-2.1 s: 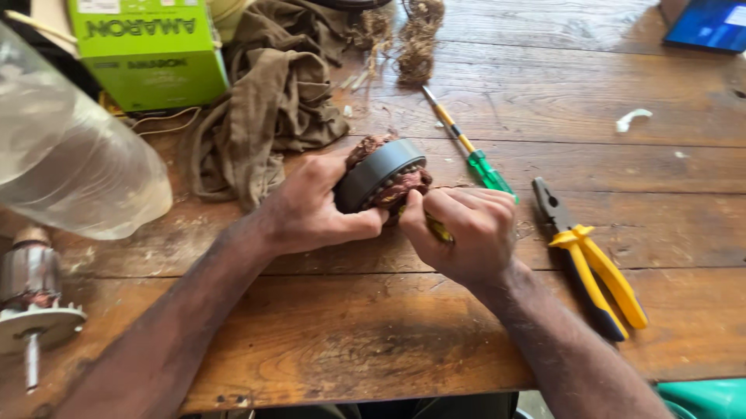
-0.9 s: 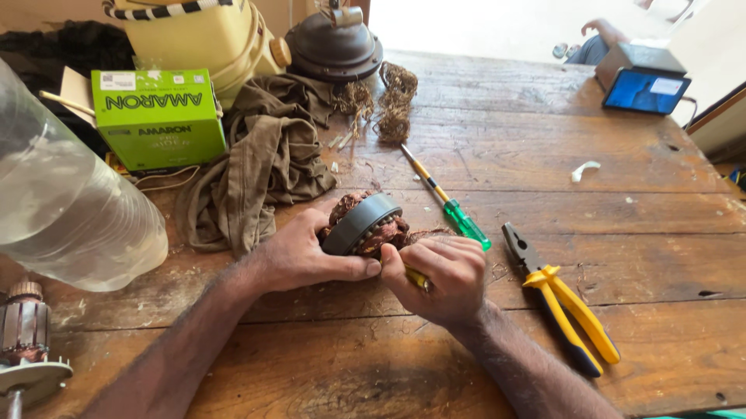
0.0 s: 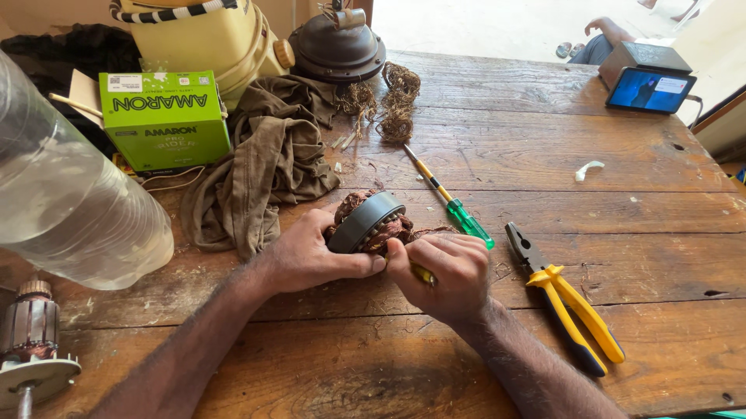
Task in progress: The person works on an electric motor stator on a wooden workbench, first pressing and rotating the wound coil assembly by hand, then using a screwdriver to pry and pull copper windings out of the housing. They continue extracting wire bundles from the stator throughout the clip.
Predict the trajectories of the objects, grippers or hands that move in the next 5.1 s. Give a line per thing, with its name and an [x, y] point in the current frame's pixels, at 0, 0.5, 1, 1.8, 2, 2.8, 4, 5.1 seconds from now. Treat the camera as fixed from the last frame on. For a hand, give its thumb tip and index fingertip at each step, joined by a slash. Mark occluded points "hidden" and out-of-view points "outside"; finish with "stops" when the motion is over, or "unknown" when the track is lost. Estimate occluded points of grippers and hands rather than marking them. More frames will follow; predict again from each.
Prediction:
grey motor stator with copper windings: [368, 222] [371, 227] [376, 225] [375, 222] [376, 223] [378, 223] [380, 221] [361, 209]
yellow-handled screwdriver: [420, 272] [415, 254] [425, 261] [422, 266] [422, 269] [429, 265] [433, 268] [405, 244]
left hand: [376, 270]/[379, 240] [375, 275]/[373, 232] [383, 270]/[386, 235] [380, 264]/[383, 231] [382, 265]/[386, 227] [385, 264]/[395, 224] [390, 260]/[395, 220] [367, 217]/[362, 217]
right hand: [392, 243]/[413, 268] [381, 240]/[410, 250] [397, 237]/[420, 257] [392, 244]/[402, 252] [391, 246]/[400, 254] [396, 242]/[409, 252] [399, 248]/[407, 252] [404, 234]/[413, 242]

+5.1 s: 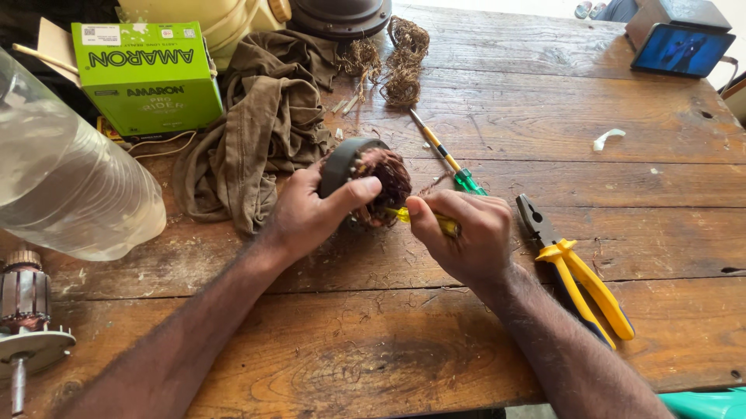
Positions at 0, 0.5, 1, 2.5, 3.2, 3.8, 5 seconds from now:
yellow-handled screwdriver: [410, 216] [398, 230] [406, 220] [422, 221] stops
left hand: [369, 186]/[365, 187] [366, 175]/[365, 187] [371, 188]/[367, 182] [392, 215]/[385, 175] [393, 213]/[387, 176] [392, 215]/[387, 176] [394, 219]/[388, 178]
right hand: [410, 206]/[419, 214] [381, 230]/[379, 211] [381, 226]/[392, 201] [394, 222]/[413, 212] [395, 223]/[413, 213] [393, 222]/[416, 217] [397, 220]/[422, 217]

